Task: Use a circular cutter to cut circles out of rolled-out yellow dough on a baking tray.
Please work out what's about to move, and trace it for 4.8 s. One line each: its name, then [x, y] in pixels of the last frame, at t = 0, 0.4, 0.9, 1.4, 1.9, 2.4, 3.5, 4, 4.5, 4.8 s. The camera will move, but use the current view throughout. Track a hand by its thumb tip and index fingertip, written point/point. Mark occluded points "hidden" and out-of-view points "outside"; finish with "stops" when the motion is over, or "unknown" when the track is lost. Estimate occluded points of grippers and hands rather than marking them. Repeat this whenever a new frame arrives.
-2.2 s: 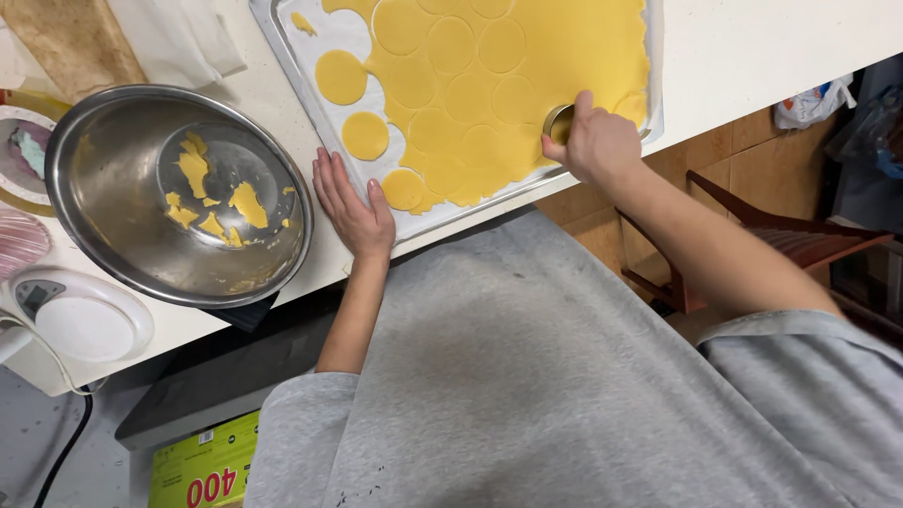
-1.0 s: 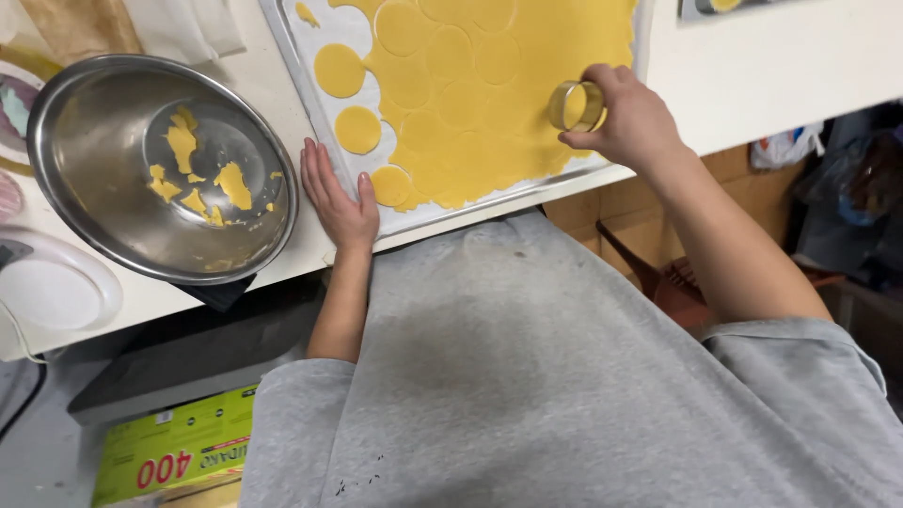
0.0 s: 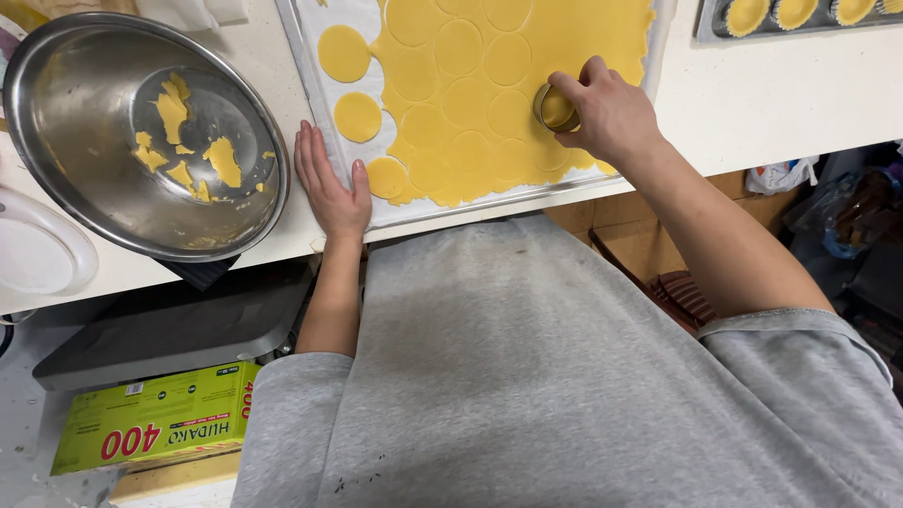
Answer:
round metal dough cutter: [557, 107] [557, 106] [556, 101] [554, 96] [553, 90] [554, 100] [587, 68] [567, 50] stops
right hand: [562, 140]/[556, 81] [562, 142]/[553, 79] [503, 90]/[525, 21] [500, 99]/[539, 26] [521, 103]/[553, 33] [539, 124]/[577, 81] [579, 103]/[606, 34] [587, 92]/[566, 16] stops

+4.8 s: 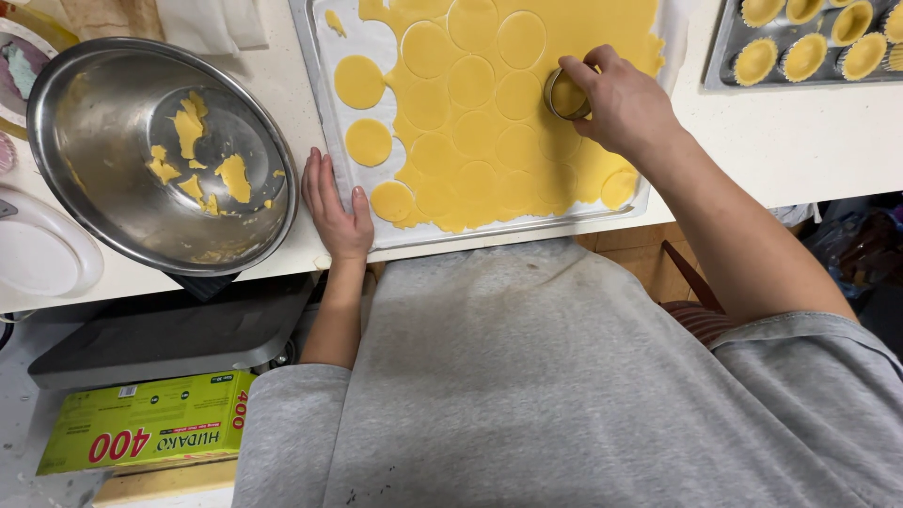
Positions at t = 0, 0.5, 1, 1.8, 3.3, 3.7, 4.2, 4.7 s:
round metal dough cutter: [569, 93] hidden hidden [565, 91] [571, 93] [582, 36] [579, 39] hidden
right hand: [582, 132]/[568, 57] [508, 103]/[537, 21] [505, 106]/[532, 21] [553, 117]/[595, 79] [568, 128]/[580, 56] [588, 76]/outside [586, 80]/outside [514, 22]/outside

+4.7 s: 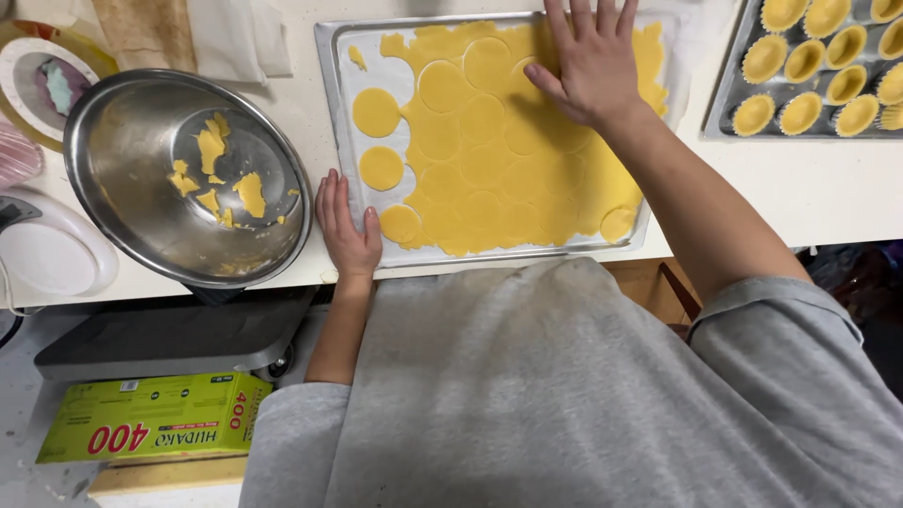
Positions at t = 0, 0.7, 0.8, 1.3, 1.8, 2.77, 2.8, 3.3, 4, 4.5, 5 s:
round metal dough cutter: hidden hidden hidden [577, 72] [576, 81] [656, 41] [666, 41] [626, 78] [625, 78] [621, 72] [622, 71]
right hand: [526, 68]/outside [506, 55]/outside [510, 52]/outside [554, 102]/[603, 44] [561, 105]/[596, 57] [624, 74]/[668, 18] [633, 77]/[674, 18] [626, 114]/[632, 44] [619, 118]/[628, 39] [620, 53]/outside [584, 60]/outside

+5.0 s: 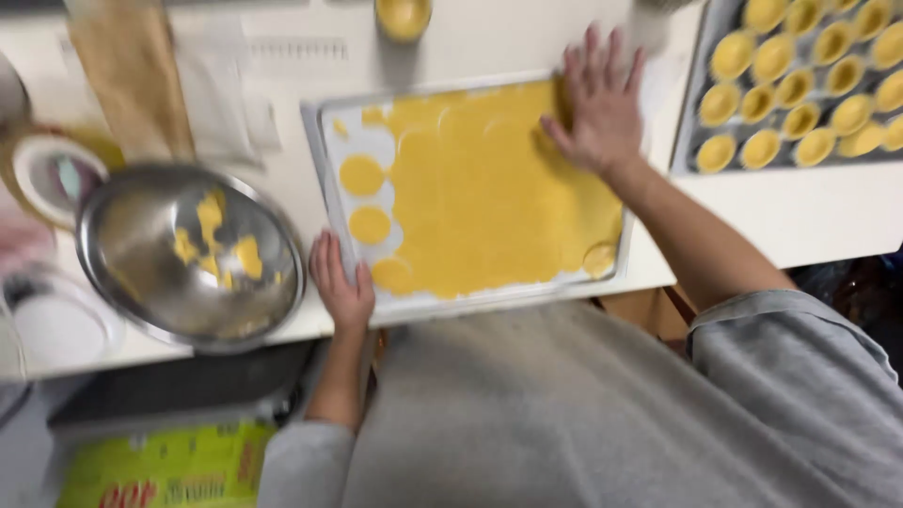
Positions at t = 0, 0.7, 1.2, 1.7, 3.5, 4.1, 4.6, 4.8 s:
round metal dough cutter: [577, 117] [579, 115] [565, 119] [568, 106] [576, 170] stops
right hand: [541, 112]/[573, 42] [549, 121]/[575, 55] [552, 127]/[579, 99] [555, 111]/[577, 85] [567, 202]/[585, 139] [529, 159]/[549, 95] [527, 159]/[554, 97] [551, 181]/[593, 121]

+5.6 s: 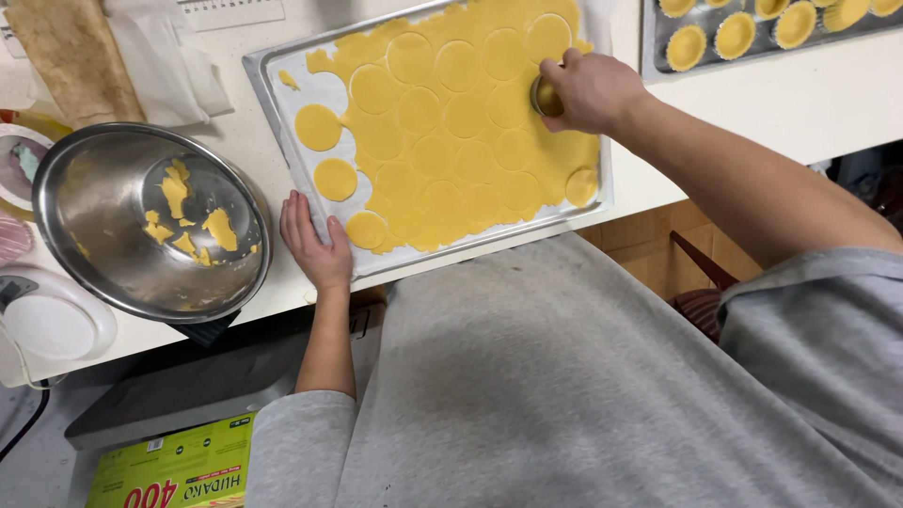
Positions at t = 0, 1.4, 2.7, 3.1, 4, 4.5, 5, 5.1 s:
round metal dough cutter: [549, 96] [561, 145] hidden hidden [543, 132] stops
left hand: [331, 221]/[302, 195] [332, 221]/[304, 196] [338, 218]/[308, 192] [370, 211]/[343, 181] [537, 134]/[539, 115] [537, 131]/[539, 127] [536, 130]/[538, 124] [536, 130]/[527, 130]
right hand: [546, 129]/[559, 74] [565, 177]/[568, 118] [510, 160]/[527, 89] [518, 172]/[540, 92] [544, 163]/[565, 121] stops

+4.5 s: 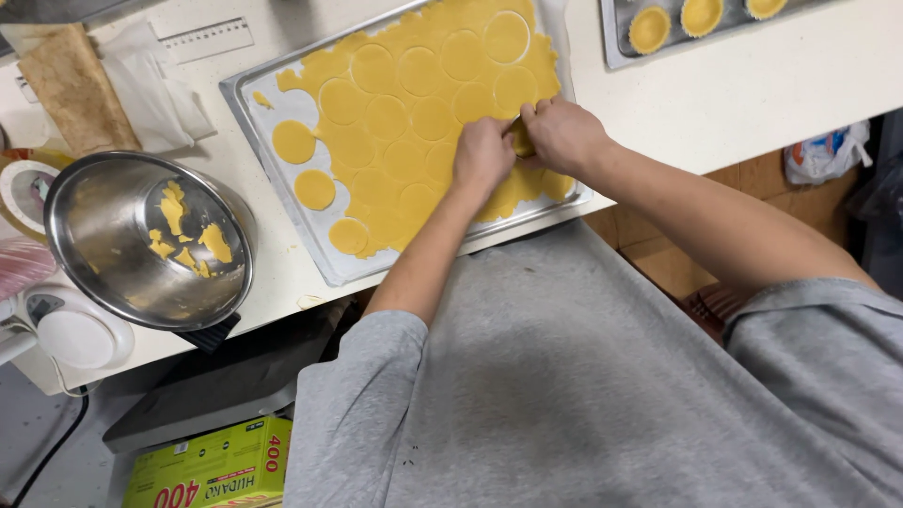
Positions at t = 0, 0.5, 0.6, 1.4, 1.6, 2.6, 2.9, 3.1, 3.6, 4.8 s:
round metal dough cutter: [519, 135] [521, 134] [522, 136] [611, 149] [614, 162] [617, 180] [624, 221] [628, 238] [642, 178] [639, 172]
left hand: [511, 136]/[514, 132] [510, 135]/[512, 128] [509, 135]/[501, 135] [542, 202]/[541, 170] [563, 196]/[570, 150] [539, 240]/[545, 188] [550, 224]/[550, 173] [559, 230]/[552, 166] [571, 244]/[548, 183] [582, 225]/[564, 162]
right hand: [526, 168]/[542, 120] [527, 165]/[536, 117] [526, 166]/[539, 118] [610, 160]/[617, 135] [609, 173]/[619, 147] [610, 194]/[623, 174] [615, 235]/[629, 217] [620, 251]/[639, 229] [638, 194]/[648, 167] [633, 188]/[645, 160]

